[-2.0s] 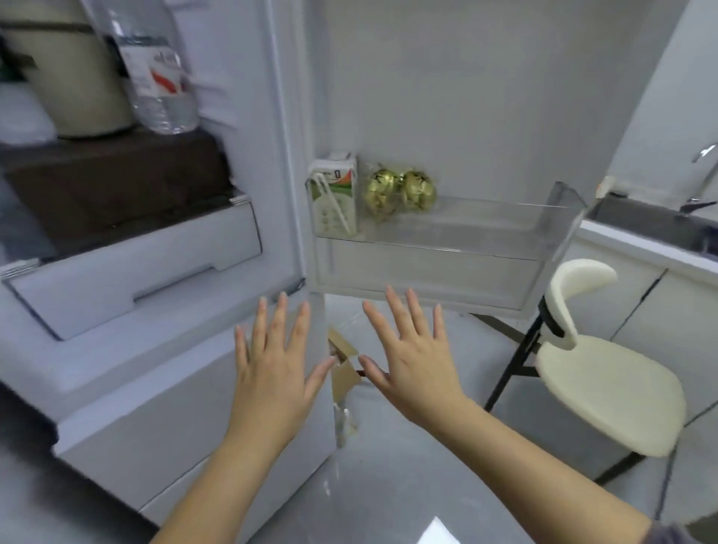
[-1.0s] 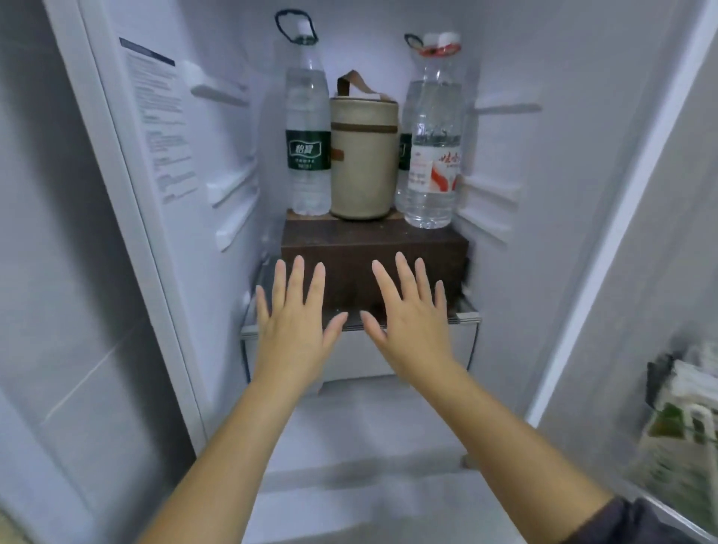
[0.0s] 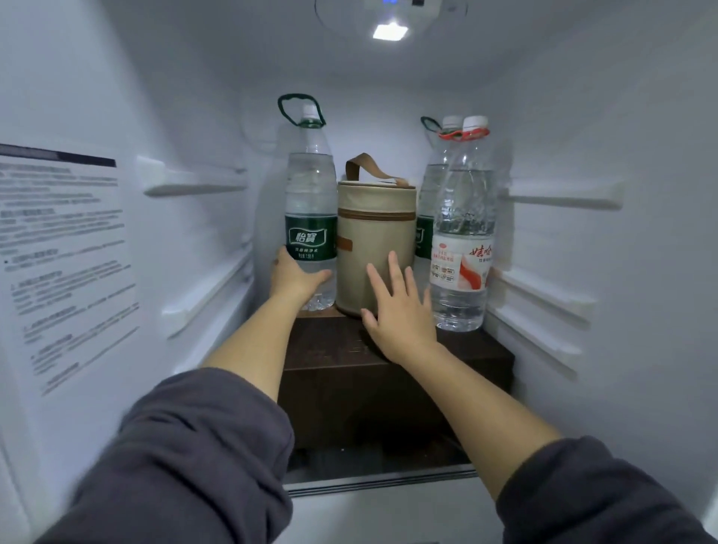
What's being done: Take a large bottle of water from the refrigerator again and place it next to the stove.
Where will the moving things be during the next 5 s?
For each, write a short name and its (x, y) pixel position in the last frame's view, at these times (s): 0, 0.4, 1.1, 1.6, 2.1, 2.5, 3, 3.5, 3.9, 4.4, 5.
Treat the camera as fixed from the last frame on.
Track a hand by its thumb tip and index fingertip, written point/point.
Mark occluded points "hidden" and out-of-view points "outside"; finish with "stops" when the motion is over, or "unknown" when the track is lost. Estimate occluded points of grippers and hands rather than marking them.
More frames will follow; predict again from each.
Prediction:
large water bottle with green label and green handle: (311, 219) (330, 212) (319, 236) (299, 221) (252, 205) (309, 213) (430, 265) (504, 278) outside outside hidden
left hand: (330, 272)/(291, 248) (332, 273)/(292, 253) (348, 310)/(302, 276) (344, 321)/(306, 290) (339, 324)/(304, 290) (355, 328)/(314, 287) (374, 340)/(339, 275) (414, 364)/(357, 278) outside/(460, 394) unknown
right hand: (365, 305)/(373, 258) (362, 309)/(371, 260) (366, 311)/(372, 262) (380, 194)/(382, 175) (282, 121)/(304, 131) (346, 108)/(358, 115) (504, 175)/(507, 169) (641, 145)/(639, 137) unknown

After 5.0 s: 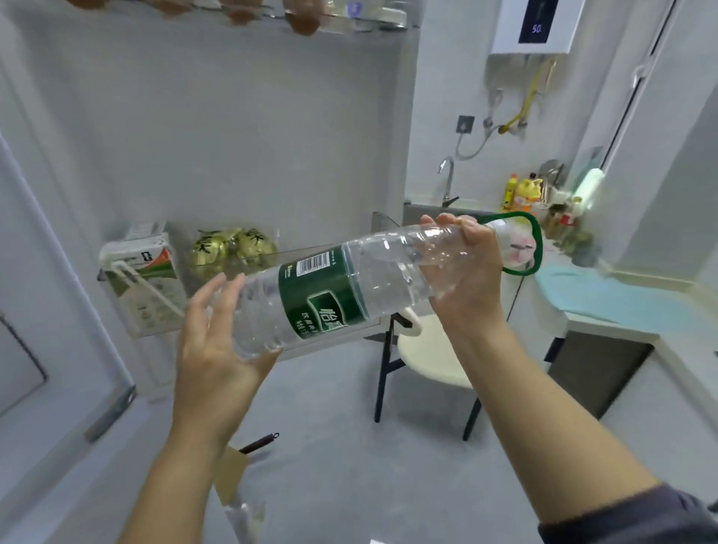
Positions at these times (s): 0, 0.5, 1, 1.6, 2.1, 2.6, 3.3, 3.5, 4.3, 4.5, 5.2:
large water bottle with green label and green handle: (359, 280) (664, 360) outside outside hidden hidden hidden hidden hidden hidden hidden
left hand: (280, 349)/(242, 275) (515, 393)/(504, 319) (709, 430)/(712, 351) outside outside outside outside outside unknown
right hand: (458, 224)/(451, 221) outside outside outside unknown

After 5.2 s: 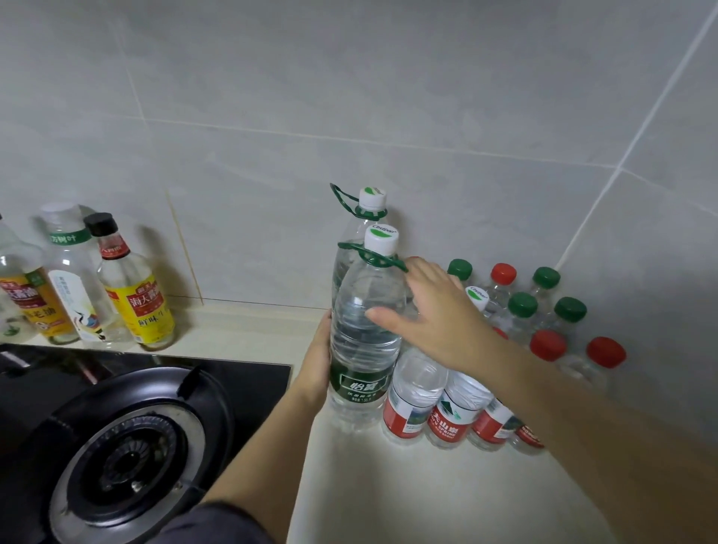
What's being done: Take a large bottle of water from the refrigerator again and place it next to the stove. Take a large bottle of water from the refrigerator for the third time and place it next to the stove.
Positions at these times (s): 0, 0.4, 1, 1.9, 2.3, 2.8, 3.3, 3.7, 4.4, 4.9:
large water bottle with green label and green handle: (367, 333) (367, 332) (366, 338) (366, 338) (366, 338) (366, 338) (364, 337) (365, 335) (367, 373) (367, 373)
left hand: (339, 315)/(365, 319) (334, 319)/(360, 324) (377, 458)/(373, 446) (440, 449)/(439, 436) (450, 439)/(444, 430) (345, 432)/(324, 402) (361, 397)/(338, 354) (361, 401)/(333, 350) unknown
right hand: (366, 307)/(379, 273) (371, 328)/(385, 281) (513, 444)/(495, 408) (514, 463)/(504, 448) (514, 458)/(502, 446) (461, 425)/(462, 428) (371, 291)/(383, 248) (374, 293)/(387, 244) outside/(191, 509) unknown

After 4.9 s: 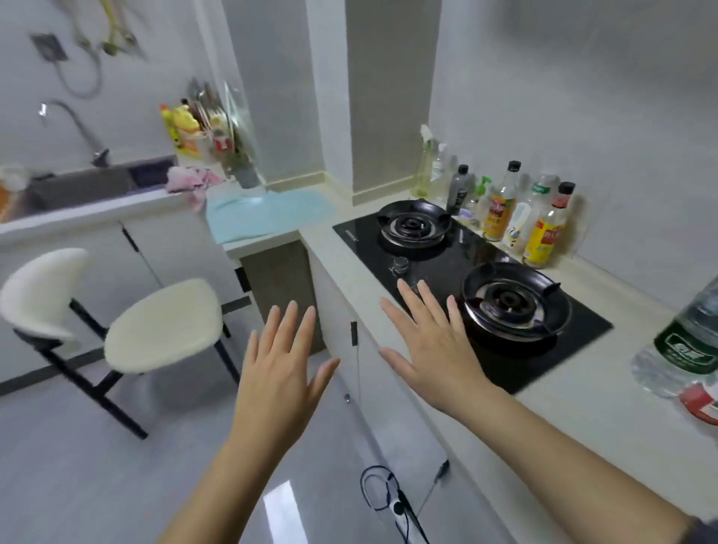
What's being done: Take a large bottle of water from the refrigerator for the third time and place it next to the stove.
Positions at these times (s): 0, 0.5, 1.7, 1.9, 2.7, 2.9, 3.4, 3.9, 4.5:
left hand: (336, 356)/(308, 311) outside unknown
right hand: (380, 341)/(383, 292) (67, 474)/(60, 400) unknown

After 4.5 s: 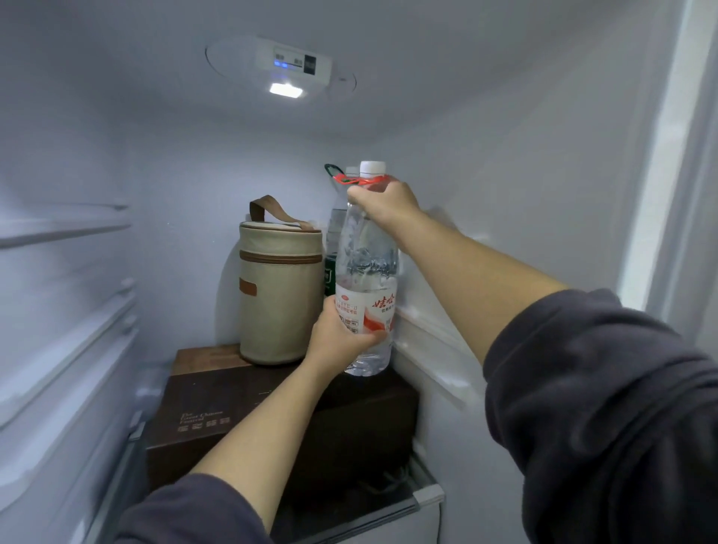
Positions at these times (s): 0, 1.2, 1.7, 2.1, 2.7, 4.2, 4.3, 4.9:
large water bottle with red-and-white label and red handle: (367, 275) (404, 315) outside hidden hidden hidden hidden hidden
left hand: (388, 333)/(353, 300) (400, 414)/(368, 332) outside unknown
right hand: (345, 191)/(350, 192) (427, 219)/(431, 222) unknown

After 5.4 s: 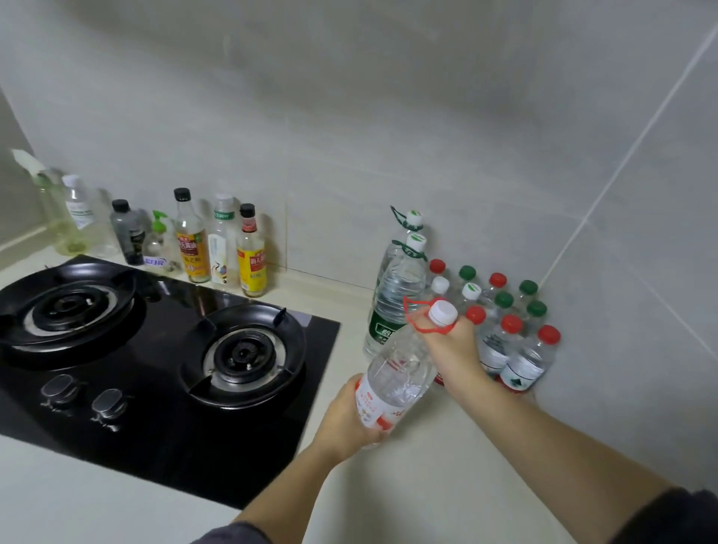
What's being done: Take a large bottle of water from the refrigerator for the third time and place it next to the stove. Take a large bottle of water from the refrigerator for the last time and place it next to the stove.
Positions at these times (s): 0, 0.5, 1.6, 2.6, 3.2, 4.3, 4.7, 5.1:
large water bottle with red-and-white label and red handle: (402, 368) (415, 361) (538, 381) (536, 384) (543, 388) hidden hidden hidden
left hand: (390, 437)/(375, 387) (420, 424)/(397, 384) (528, 444)/(492, 390) (520, 443)/(484, 399) (395, 467)/(368, 406) unknown
right hand: (411, 316)/(413, 315) (412, 313)/(414, 315) (552, 327)/(551, 334) (541, 330)/(555, 330) (463, 432)/(508, 405) unknown

